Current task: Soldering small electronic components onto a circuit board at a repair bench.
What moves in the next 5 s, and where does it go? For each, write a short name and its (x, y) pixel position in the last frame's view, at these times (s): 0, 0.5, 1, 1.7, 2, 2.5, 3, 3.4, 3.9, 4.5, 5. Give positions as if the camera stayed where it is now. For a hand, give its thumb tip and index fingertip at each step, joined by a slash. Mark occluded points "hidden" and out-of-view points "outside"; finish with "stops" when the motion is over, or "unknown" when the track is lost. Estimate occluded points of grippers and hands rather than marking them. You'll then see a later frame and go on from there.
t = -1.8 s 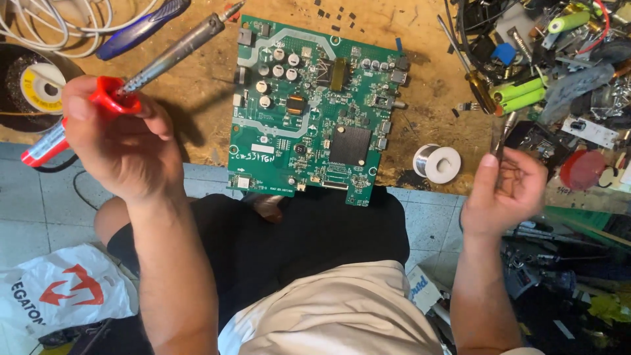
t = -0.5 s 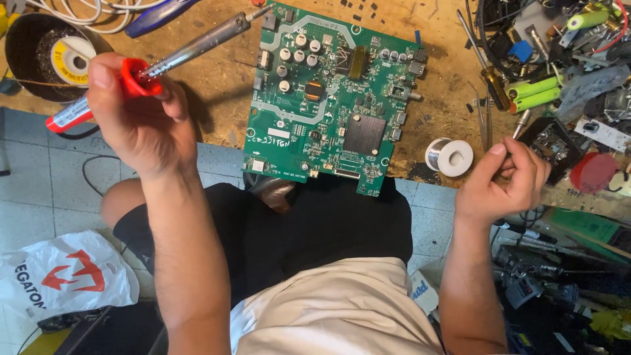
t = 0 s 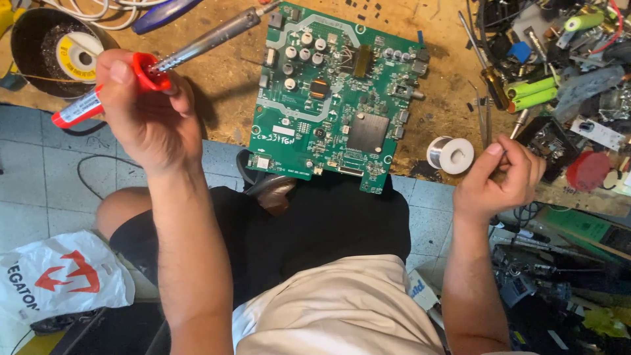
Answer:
red-handled soldering iron: (154, 72) (157, 89) (160, 100) (191, 120) (193, 119) stops
left hand: (124, 68)/(136, 72) (121, 72)/(133, 85) (122, 78)/(132, 89) (194, 97)/(179, 113) (203, 95)/(185, 114) (205, 97)/(188, 114) stops
right hand: (500, 146)/(499, 139) (501, 147)/(497, 138) (496, 145)/(493, 138) (427, 139)/(438, 132) (429, 134)/(440, 121) (439, 137)/(441, 136) (371, 156)/(376, 157) (332, 144)/(334, 151) (330, 143)/(330, 148) (329, 144)/(329, 148) (339, 140)/(341, 142)

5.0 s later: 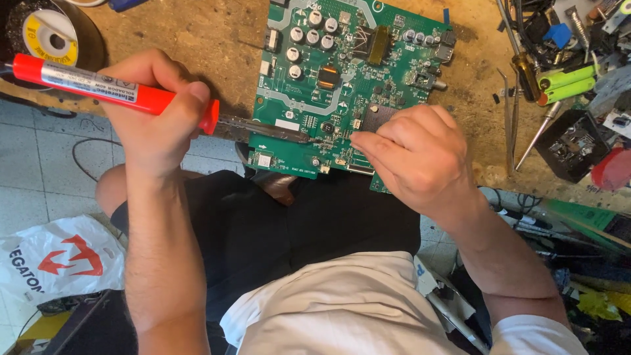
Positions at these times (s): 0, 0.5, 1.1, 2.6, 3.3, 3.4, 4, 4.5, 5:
right hand: (354, 137)/(356, 139) (354, 137)/(356, 139) (352, 137)/(356, 140) (339, 140)/(341, 142) stops

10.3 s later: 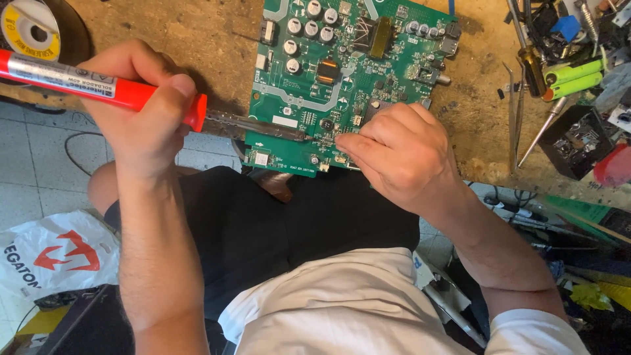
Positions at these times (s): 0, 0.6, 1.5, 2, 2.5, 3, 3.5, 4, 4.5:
red-handled soldering iron: (180, 108) (183, 108) (182, 108) (176, 106) (185, 205) (287, 269) (301, 261) (300, 256) (298, 254)
left hand: (188, 77)/(168, 98) (189, 76)/(170, 97) (189, 77)/(167, 98) (182, 72)/(162, 94) (188, 237)/(153, 207) (305, 275)/(285, 278) (320, 269)/(300, 279) (318, 262)/(298, 272) (316, 260)/(296, 270)

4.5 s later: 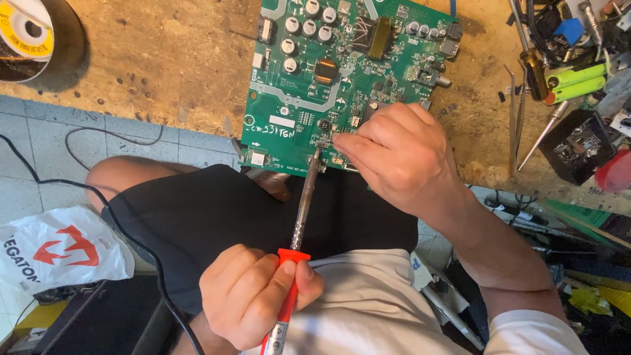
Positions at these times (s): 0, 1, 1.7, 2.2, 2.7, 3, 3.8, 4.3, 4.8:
red-handled soldering iron: (293, 256) (286, 259) (285, 255) (285, 255) (284, 256) (276, 260) (269, 250) (268, 251) (127, 225)
left hand: (310, 262)/(290, 272) (300, 266)/(281, 275) (303, 260)/(282, 269) (301, 261)/(282, 270) (299, 261)/(280, 271) (290, 268)/(271, 278) (276, 253)/(260, 262) (275, 253)/(255, 264) (115, 257)/(113, 247)
right hand: (337, 137)/(339, 140) (352, 132)/(347, 139) (341, 136)/(340, 137) (341, 137)/(339, 138) (347, 129)/(343, 134) (357, 125)/(353, 133) (473, 130)/(472, 125) (470, 127)/(466, 123) (475, 124)/(471, 117)

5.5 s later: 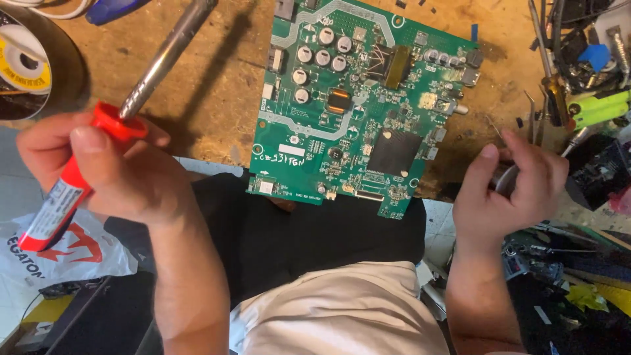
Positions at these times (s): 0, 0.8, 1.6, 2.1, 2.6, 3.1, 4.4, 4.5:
red-handled soldering iron: (120, 122) (141, 235) (141, 173) (133, 171) (131, 170) (130, 171) (120, 163) (121, 163)
left hand: (89, 134)/(92, 127) (98, 231)/(113, 233) (110, 149)/(105, 162) (102, 147)/(98, 157) (97, 147)/(91, 158) (94, 150)/(92, 159) (82, 154)/(103, 158) (82, 151)/(105, 160)
right hand: (497, 145)/(507, 134) (496, 152)/(507, 137) (494, 144)/(497, 139) (496, 147)/(502, 145) (493, 147)/(496, 146) (498, 152)/(501, 145) (493, 153)/(494, 151) (493, 153)/(495, 151)

